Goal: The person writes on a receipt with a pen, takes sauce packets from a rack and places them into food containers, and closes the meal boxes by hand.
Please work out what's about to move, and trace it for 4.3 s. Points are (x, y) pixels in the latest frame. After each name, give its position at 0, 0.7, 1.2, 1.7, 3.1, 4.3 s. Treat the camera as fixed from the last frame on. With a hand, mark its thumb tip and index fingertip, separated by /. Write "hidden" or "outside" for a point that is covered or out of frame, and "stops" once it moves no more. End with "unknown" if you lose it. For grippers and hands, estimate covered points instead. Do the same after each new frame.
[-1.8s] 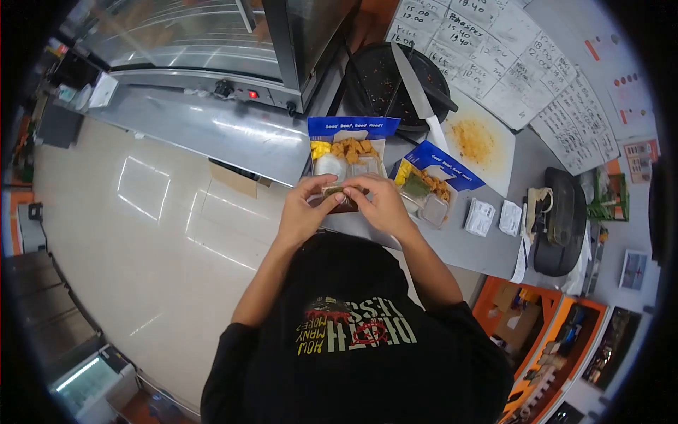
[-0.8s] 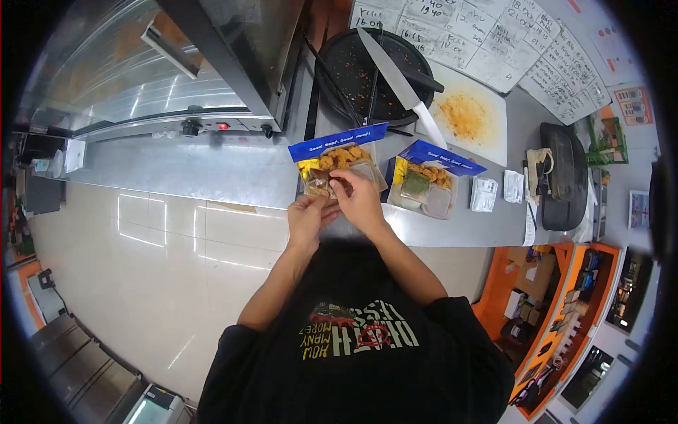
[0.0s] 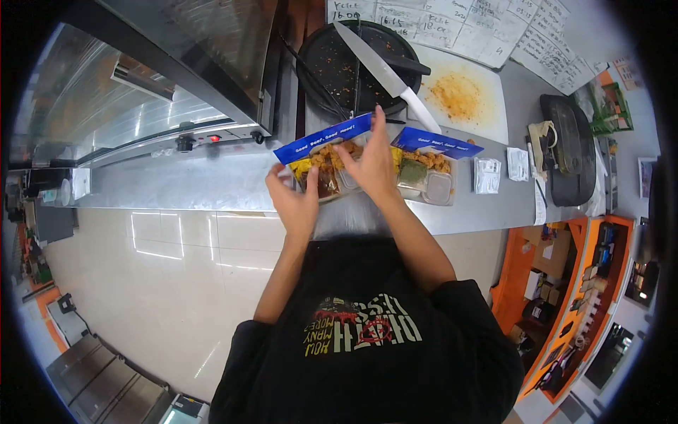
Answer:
blue cardboard meal box: (331, 161) (314, 167) (318, 186) (319, 187) (320, 198) (315, 201)
left hand: (312, 169)/(283, 163) (277, 170)/(242, 139) (277, 203)/(278, 176) (285, 214)/(283, 184) (276, 219)/(280, 203) (278, 226)/(285, 212)
right hand: (342, 145)/(379, 110) (357, 167)/(373, 136) (354, 199)/(363, 170) (361, 211)/(365, 185) (363, 222)/(369, 198) (332, 211)/(360, 202)

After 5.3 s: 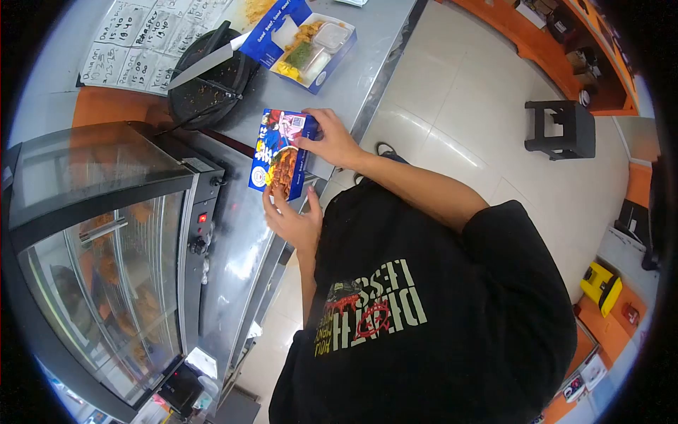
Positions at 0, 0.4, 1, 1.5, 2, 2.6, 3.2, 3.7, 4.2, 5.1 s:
blue cardboard meal box: (282, 154) (283, 146) (288, 141) (288, 139) (286, 136) (287, 134) (285, 135) (281, 131) (274, 148) (273, 149)
left hand: (308, 188)/(277, 184) (302, 164)/(278, 140) (305, 159)/(276, 134) (301, 157)/(276, 136) (302, 150)/(266, 128) (300, 148)/(267, 125) (299, 152)/(264, 123) (291, 145)/(262, 120) (336, 162)/(319, 153) (326, 150)/(303, 149)
right hand: (297, 142)/(305, 111) (298, 142)/(307, 116) (309, 145)/(309, 113) (310, 153)/(311, 108) (309, 156)/(313, 130) (308, 153)/(313, 132) (318, 152)/(309, 131) (324, 141)/(304, 131) (309, 140)/(302, 142) (303, 143)/(300, 141)

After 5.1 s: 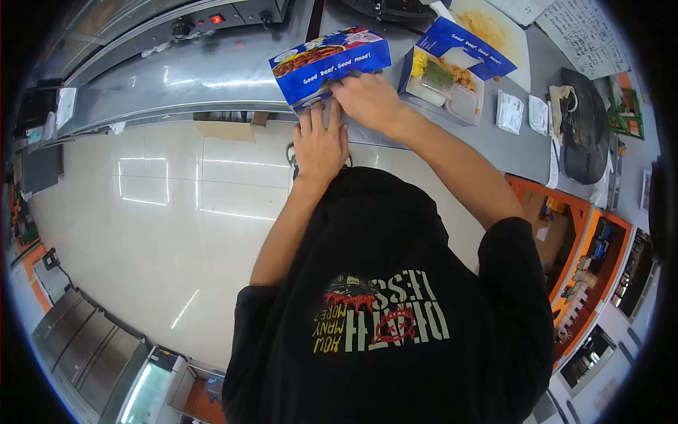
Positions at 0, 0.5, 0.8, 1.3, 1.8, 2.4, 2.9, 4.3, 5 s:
blue cardboard meal box: (328, 71) (340, 65) (342, 66) (345, 65) (350, 61) (350, 62) (351, 62) (348, 68) (345, 69)
left hand: (344, 127)/(338, 103) (337, 129)/(333, 103) (335, 130)/(331, 102) (349, 128)/(343, 103) (350, 128)/(348, 102) (350, 126)/(349, 101) (350, 123)/(346, 99) (348, 116)/(348, 96) (309, 116)/(306, 101)
right hand: (346, 102)/(346, 97) (354, 101)/(353, 97) (358, 91)/(347, 86) (354, 98)/(345, 91) (365, 90)/(355, 87) (361, 93)/(352, 86) (360, 95)/(350, 82) (388, 89)/(373, 60) (390, 93)/(379, 65)

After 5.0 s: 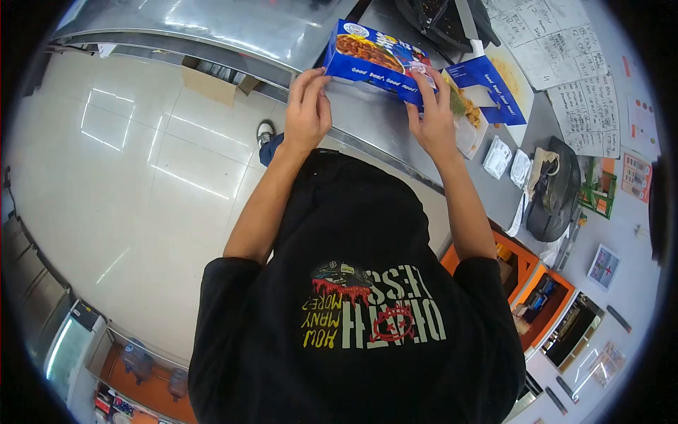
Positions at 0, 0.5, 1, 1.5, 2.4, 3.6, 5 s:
blue cardboard meal box: (379, 63) (376, 60) (376, 60) (377, 62) (380, 64) (398, 66) (392, 76)
left hand: (322, 93)/(327, 77) (342, 75)/(329, 52) (349, 44)/(325, 44) (335, 51)/(322, 48) (331, 56)/(322, 53) (363, 91)/(401, 42) (347, 89)/(400, 53)
right hand: (409, 102)/(414, 72) (407, 103)/(412, 72) (402, 101)/(406, 72) (410, 106)/(404, 77) (416, 100)/(407, 76) (403, 94)/(424, 82) (400, 108)/(417, 93)

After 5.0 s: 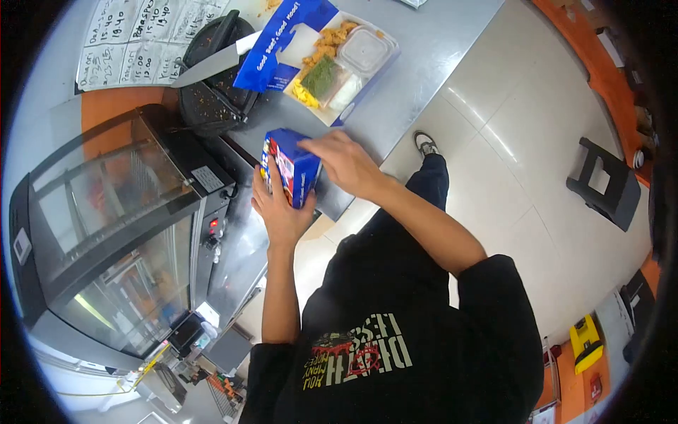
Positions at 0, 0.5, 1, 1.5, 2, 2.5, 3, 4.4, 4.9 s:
blue cardboard meal box: (290, 166) (289, 166) (284, 167) (281, 167) (273, 193) (278, 190) (286, 192) stops
left hand: (310, 195)/(267, 159) (304, 204)/(265, 165) (303, 205)/(263, 165) (291, 209)/(254, 164) (283, 229)/(224, 224) (274, 229)/(245, 216) (301, 236)/(260, 220) (302, 204)/(275, 177) (308, 212)/(277, 183)
right hand: (323, 158)/(303, 144) (309, 163)/(302, 142) (295, 159)/(297, 141) (291, 182)/(285, 140) (285, 157)/(265, 135) (313, 160)/(272, 148) (328, 165)/(288, 156) (316, 184)/(289, 170) (322, 179)/(292, 181)

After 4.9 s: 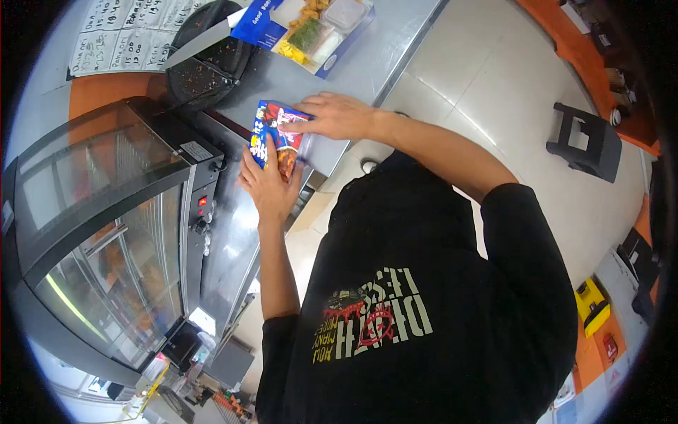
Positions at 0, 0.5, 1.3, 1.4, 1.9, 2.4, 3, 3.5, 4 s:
blue cardboard meal box: (279, 141) (383, 77) outside outside outside outside stops
left hand: (301, 167)/(269, 137) (401, 116)/(382, 74) outside outside outside outside (447, 3)/outside stops
right hand: (313, 131)/(284, 133) (426, 80)/(402, 61) outside outside outside unknown

